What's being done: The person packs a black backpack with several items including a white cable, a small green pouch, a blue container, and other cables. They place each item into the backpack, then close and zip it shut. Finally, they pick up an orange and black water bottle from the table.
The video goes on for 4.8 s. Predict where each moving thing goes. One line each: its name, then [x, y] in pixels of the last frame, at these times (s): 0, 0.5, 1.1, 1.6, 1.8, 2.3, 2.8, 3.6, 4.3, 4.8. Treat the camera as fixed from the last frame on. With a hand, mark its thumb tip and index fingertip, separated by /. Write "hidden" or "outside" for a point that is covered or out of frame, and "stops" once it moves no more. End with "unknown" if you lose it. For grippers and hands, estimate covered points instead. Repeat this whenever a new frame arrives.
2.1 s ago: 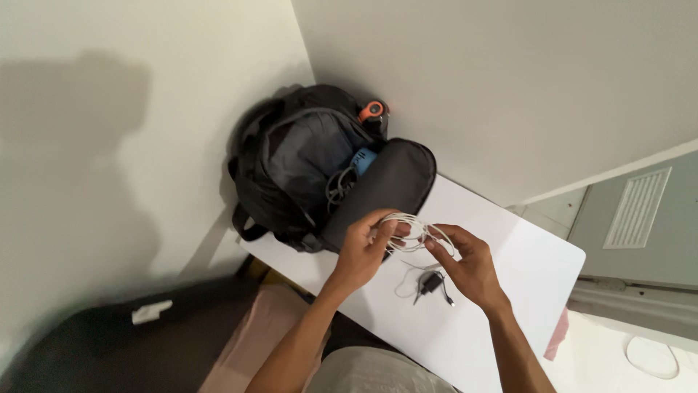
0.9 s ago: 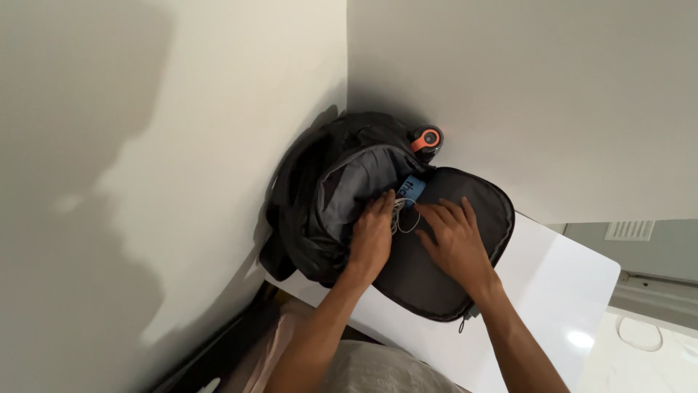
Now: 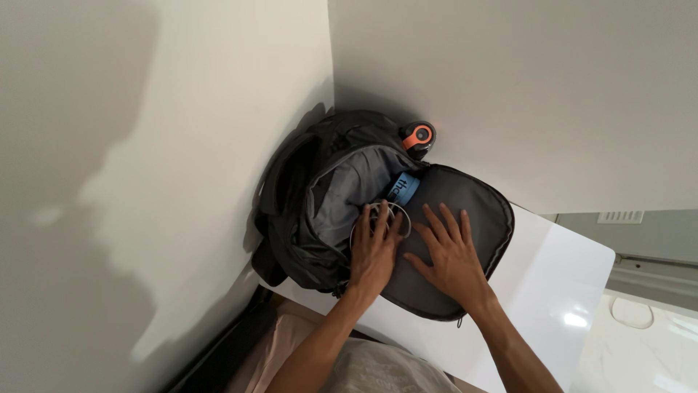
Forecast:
coiled white cable: [389, 218] [375, 215] [381, 230] stops
small black charger with cable: [471, 303] [471, 303] [471, 303] [471, 303] [471, 303] [480, 309] [490, 310] [449, 313] [391, 246] [394, 240]
left hand: [397, 238]/[397, 216] [394, 247]/[389, 227] [474, 321]/[467, 293] [477, 340]/[473, 317] [478, 331]/[471, 308] [465, 317]/[469, 299] [483, 322]/[480, 301] [448, 336]/[434, 308] [387, 256]/[375, 235] [380, 261]/[379, 236]
right hand: [407, 255]/[418, 223] [418, 273]/[429, 234] [502, 309]/[510, 280] [486, 326]/[486, 303] [483, 322]/[485, 301] [481, 318]/[484, 304] [494, 320]/[504, 296] [478, 324]/[494, 289] [419, 301]/[424, 268] [418, 295]/[422, 264]

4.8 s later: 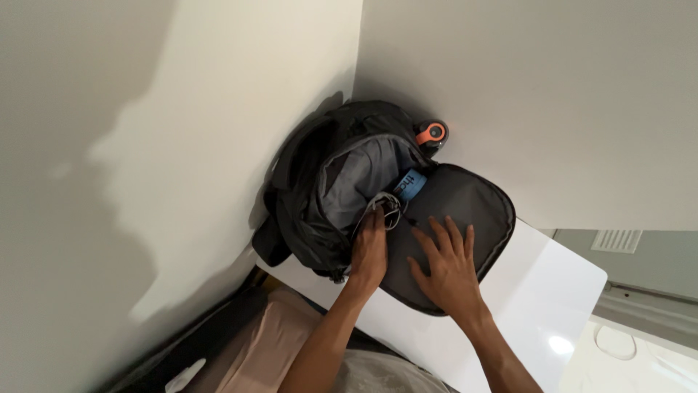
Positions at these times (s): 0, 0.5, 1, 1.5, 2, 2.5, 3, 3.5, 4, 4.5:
black backpack: [360, 191] [358, 187] [363, 187] [359, 186] [345, 208] [339, 210] [341, 218] [347, 211] [368, 202] [392, 196]
left hand: [377, 231]/[378, 207] [375, 267]/[377, 245] [381, 292]/[361, 271] [363, 285]/[359, 266] [368, 255]/[361, 237] [346, 227]/[317, 192] [334, 238]/[307, 215] [344, 227]/[351, 219] [383, 196]/[393, 195] [405, 159]/[412, 163]
right hand: [411, 259]/[416, 228] [425, 272]/[429, 247] [523, 232]/[498, 212] [485, 229]/[479, 219] [415, 209]/[435, 174] [435, 191]/[435, 173] [364, 208]/[358, 165] [409, 203]/[407, 188] [444, 218]/[454, 206] [451, 211]/[468, 207]

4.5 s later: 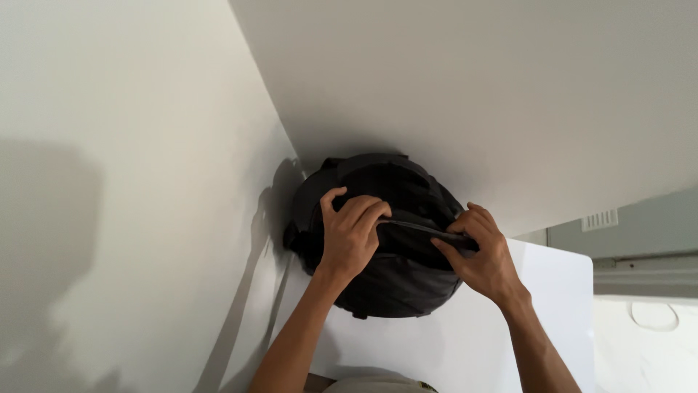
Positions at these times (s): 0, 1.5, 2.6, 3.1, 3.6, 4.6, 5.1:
black backpack: [380, 236] [374, 218] [376, 218] [372, 223] [371, 234] stops
left hand: [379, 209]/[387, 211] [432, 269]/[438, 260] [430, 283]/[428, 271] [444, 281]/[446, 265] [443, 272]/[445, 260] [421, 240]/[417, 236] [395, 240]/[393, 236]
right hand: [436, 241]/[450, 234] [452, 272]/[454, 248] [444, 281]/[446, 277] [448, 279]/[451, 277] [439, 285]/[445, 259] [439, 258]/[440, 249] [413, 260]/[419, 239]

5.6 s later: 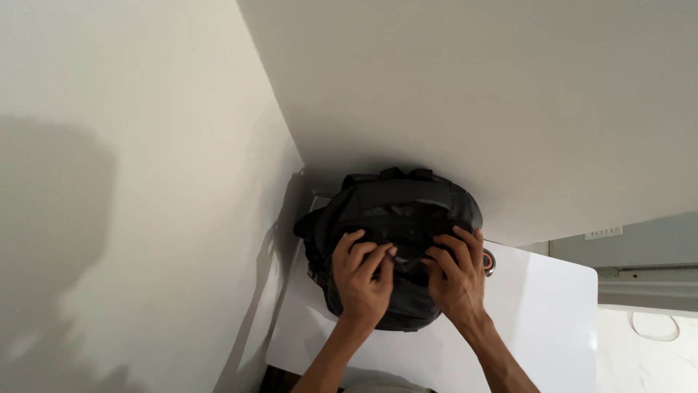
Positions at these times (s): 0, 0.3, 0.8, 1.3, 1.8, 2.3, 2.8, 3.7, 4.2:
black backpack: [397, 248] [396, 250] [389, 255] [387, 255] [384, 253] [381, 252] [390, 246] [396, 241] [398, 245]
left hand: [391, 251]/[390, 247] [370, 258]/[367, 253] [351, 269]/[348, 264] [336, 273]/[336, 270] [332, 275]/[333, 276] [327, 279]/[331, 279] [326, 280]/[328, 283] [320, 291]/[322, 293] [321, 296]/[321, 297]
right hand: [432, 260]/[430, 252] [428, 261]/[423, 249] [384, 269]/[384, 265] [378, 273]/[373, 265] [358, 274]/[356, 271] [361, 269]/[361, 270] [365, 269]/[358, 264] [346, 285]/[347, 282] [343, 303]/[341, 287]

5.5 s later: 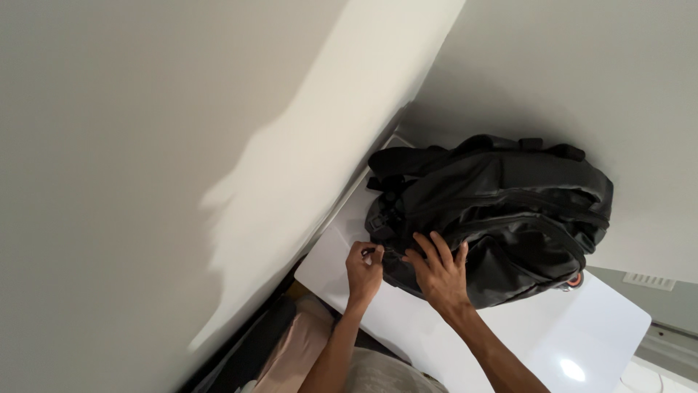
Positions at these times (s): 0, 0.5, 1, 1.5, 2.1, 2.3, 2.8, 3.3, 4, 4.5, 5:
black backpack: [489, 221] [498, 217] [490, 218] [489, 221] [478, 215] [474, 220] [483, 216] [491, 214] stops
left hand: [381, 247]/[379, 249] [397, 237]/[390, 225] [451, 229]/[437, 212] [443, 221]/[431, 204] [445, 169]/[446, 165] [419, 166]/[423, 162] [451, 170]/[448, 157] [455, 161]/[446, 156] [437, 197]/[422, 172] [430, 251]/[411, 217] [456, 321]/[443, 279]
right hand: [414, 261]/[411, 252] [424, 257]/[422, 242] [546, 259]/[587, 247] [568, 261]/[580, 257] [565, 230]/[571, 226] [581, 229]/[583, 224] [573, 238]/[577, 232] [598, 236]/[595, 237] [539, 257]/[589, 245] [480, 291]/[534, 266] [464, 334]/[503, 294]

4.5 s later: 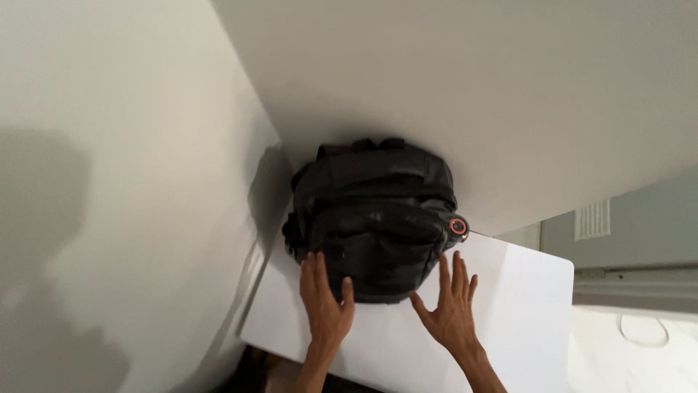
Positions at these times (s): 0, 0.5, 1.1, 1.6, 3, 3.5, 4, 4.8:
left hand: [348, 277]/[319, 254] [402, 333]/[372, 299] [414, 366]/[385, 332] [413, 353]/[384, 318] [393, 319]/[372, 275] [365, 304]/[347, 263] [335, 282]/[311, 244] [396, 293]/[384, 254]
right hand: [410, 295]/[444, 253] [415, 343]/[431, 290] [429, 377]/[444, 323] [428, 359]/[445, 306] [403, 330]/[418, 269] [381, 318]/[404, 263] [361, 294]/[382, 238] [408, 287]/[430, 245]

